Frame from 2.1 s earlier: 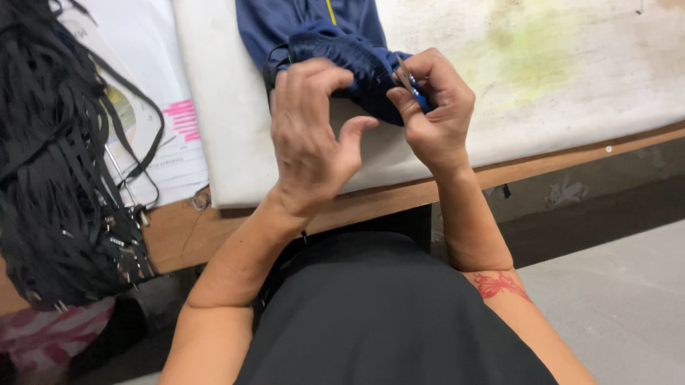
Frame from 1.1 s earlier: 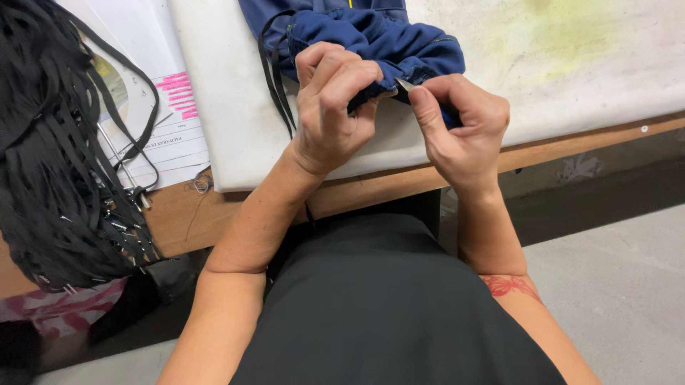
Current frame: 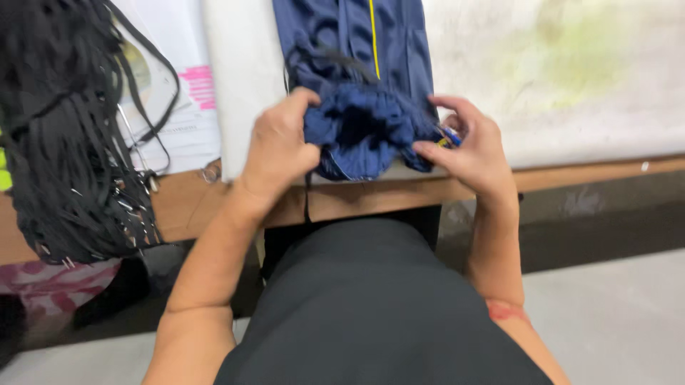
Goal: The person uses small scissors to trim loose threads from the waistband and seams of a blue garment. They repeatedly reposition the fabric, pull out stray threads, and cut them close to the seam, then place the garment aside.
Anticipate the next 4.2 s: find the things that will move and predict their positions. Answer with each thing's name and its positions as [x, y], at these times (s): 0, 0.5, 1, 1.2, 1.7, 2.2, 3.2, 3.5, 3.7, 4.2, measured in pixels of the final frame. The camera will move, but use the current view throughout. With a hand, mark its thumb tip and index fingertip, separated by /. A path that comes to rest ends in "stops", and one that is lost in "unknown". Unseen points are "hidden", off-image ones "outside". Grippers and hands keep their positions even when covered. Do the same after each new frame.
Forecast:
small blue-handled thread snips: [448, 135] [499, 97] [553, 57] [545, 57] [383, 22] outside outside [401, 32] [401, 30] [394, 4]
navy track pants with yellow piping: [359, 75] [433, 6] outside outside [459, 26] outside outside outside outside outside
left hand: [311, 132]/[319, 95] outside outside [371, 129]/[379, 103] [347, 40]/[364, 26] [306, 44]/outside [308, 40]/outside [320, 49]/outside [323, 60]/[301, 3] [313, 40]/outside

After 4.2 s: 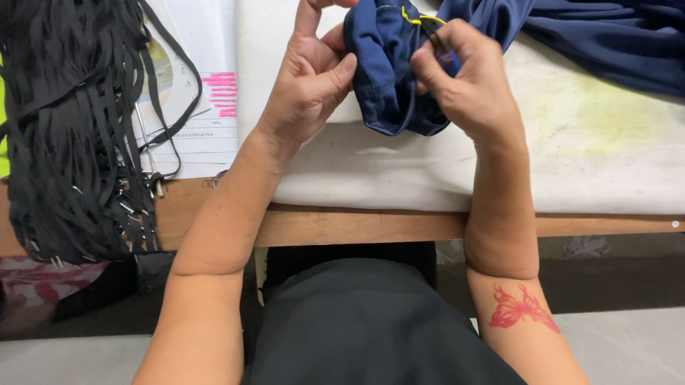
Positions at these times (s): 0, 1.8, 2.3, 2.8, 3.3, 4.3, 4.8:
small blue-handled thread snips: [439, 45] [427, 80] [403, 79] [399, 78] [412, 67] [397, 68] [374, 85]
navy track pants with yellow piping: [514, 32] [465, 83] [498, 66] [478, 63] [476, 58] [474, 60] [471, 62]
left hand: [353, 70]/[341, 16] [247, 116]/[262, 52] [329, 73]/[345, 62] [333, 68]/[335, 80] [335, 80]/[343, 63] [351, 89]/[353, 61] [348, 81]/[353, 57]
right hand: [411, 52]/[427, 64] [378, 99]/[379, 105] [357, 115]/[361, 70] [364, 113]/[358, 84] [370, 91]/[371, 78] [388, 65]/[399, 87] [362, 90]/[386, 94]

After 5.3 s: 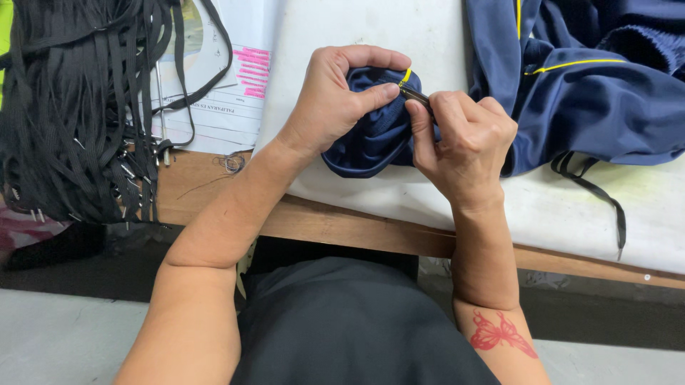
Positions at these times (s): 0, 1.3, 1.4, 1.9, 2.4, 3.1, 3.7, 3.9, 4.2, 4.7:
small blue-handled thread snips: [420, 98] [423, 92] [435, 91] [422, 92] [422, 95] [459, 63] [457, 63] [448, 74] [427, 132] [443, 108]
navy track pants with yellow piping: [535, 98] [524, 97] [523, 97] [524, 95] [522, 97] [499, 94] [503, 92] [502, 92] [504, 97] [516, 100]
left hand: [400, 89]/[408, 65] [402, 91]/[411, 67] [402, 91]/[411, 67] [402, 88]/[413, 64] [397, 81]/[411, 63] [339, 99]/[342, 71] [350, 144]/[361, 72] [354, 135]/[361, 67] [369, 131]/[378, 69] [383, 127]/[389, 76]
right hand: [413, 96]/[432, 115] [424, 91]/[433, 105] [431, 90]/[435, 105] [420, 90]/[438, 108] [416, 99]/[439, 112] [432, 59]/[438, 65] [430, 62]/[434, 71] [433, 70]/[444, 64] [379, 124]/[393, 116] [446, 111]/[433, 116]

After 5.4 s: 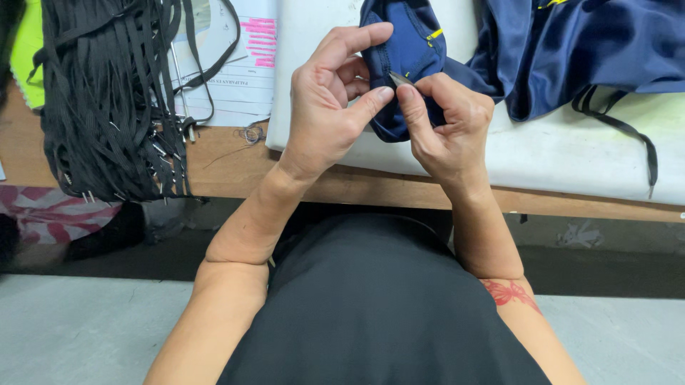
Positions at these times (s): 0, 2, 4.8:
small blue-handled thread snips: [407, 84] hidden [605, 45]
navy track pants with yellow piping: [530, 53] [622, 120] hidden
left hand: [393, 91]/[390, 33] [563, 35]/outside unknown
right hand: [402, 84]/[414, 100] outside [601, 19]/outside

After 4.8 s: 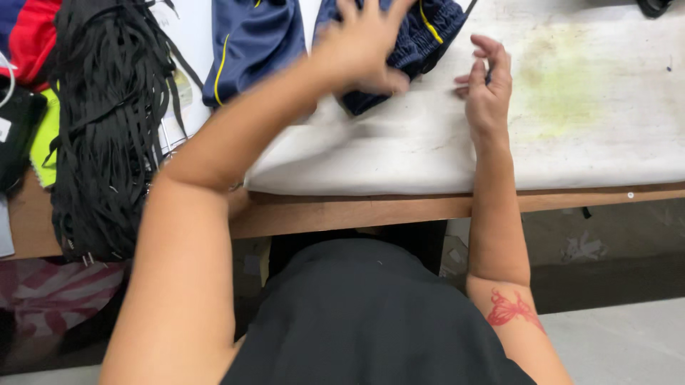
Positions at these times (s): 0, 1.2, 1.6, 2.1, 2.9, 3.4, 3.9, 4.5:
small blue-handled thread snips: [487, 75] [469, 115] [453, 117] [443, 142] [427, 152] [463, 120] [466, 110] [505, 85]
navy track pants with yellow piping: hidden [345, 109] [355, 107] [358, 105] [362, 56] [371, 25] [356, 31] [381, 90]
right hand: [477, 58]/[477, 32] [443, 111]/[434, 122] [430, 114]/[422, 123] [404, 131]/[417, 121] [405, 139]/[412, 143] [470, 123]/[473, 107] [444, 98]/[455, 103] [476, 84]/[484, 95]

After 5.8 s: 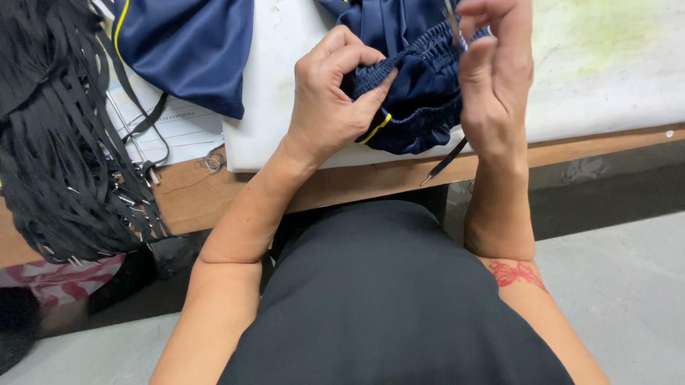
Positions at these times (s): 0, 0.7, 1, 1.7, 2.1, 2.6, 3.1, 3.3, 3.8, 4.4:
small blue-handled thread snips: [456, 30] [427, 83] [412, 78] [408, 80] [420, 52] [441, 48] [426, 40] [390, 72] [459, 85] outside
navy track pants with yellow piping: [353, 48] [350, 53] [348, 52] [350, 54] [356, 50] [360, 46] [344, 54] [340, 58] [346, 28] outside
left hand: [390, 73]/[380, 66] [375, 88]/[371, 56] [375, 89]/[370, 53] [373, 84]/[367, 54] [373, 79]/[366, 60] [377, 78]/[369, 61] [401, 152]/[387, 101] [396, 134]/[373, 120] [370, 86]/[345, 38] [360, 16]/[339, 42]
right hand: [454, 43]/[457, 26] [416, 77]/[432, 83] [409, 74]/[424, 87] [412, 77]/[424, 92] [427, 49]/[428, 64] [437, 37]/[431, 59] [396, 43]/[399, 27] [382, 80]/[379, 57] [413, 73]/[420, 61] outside

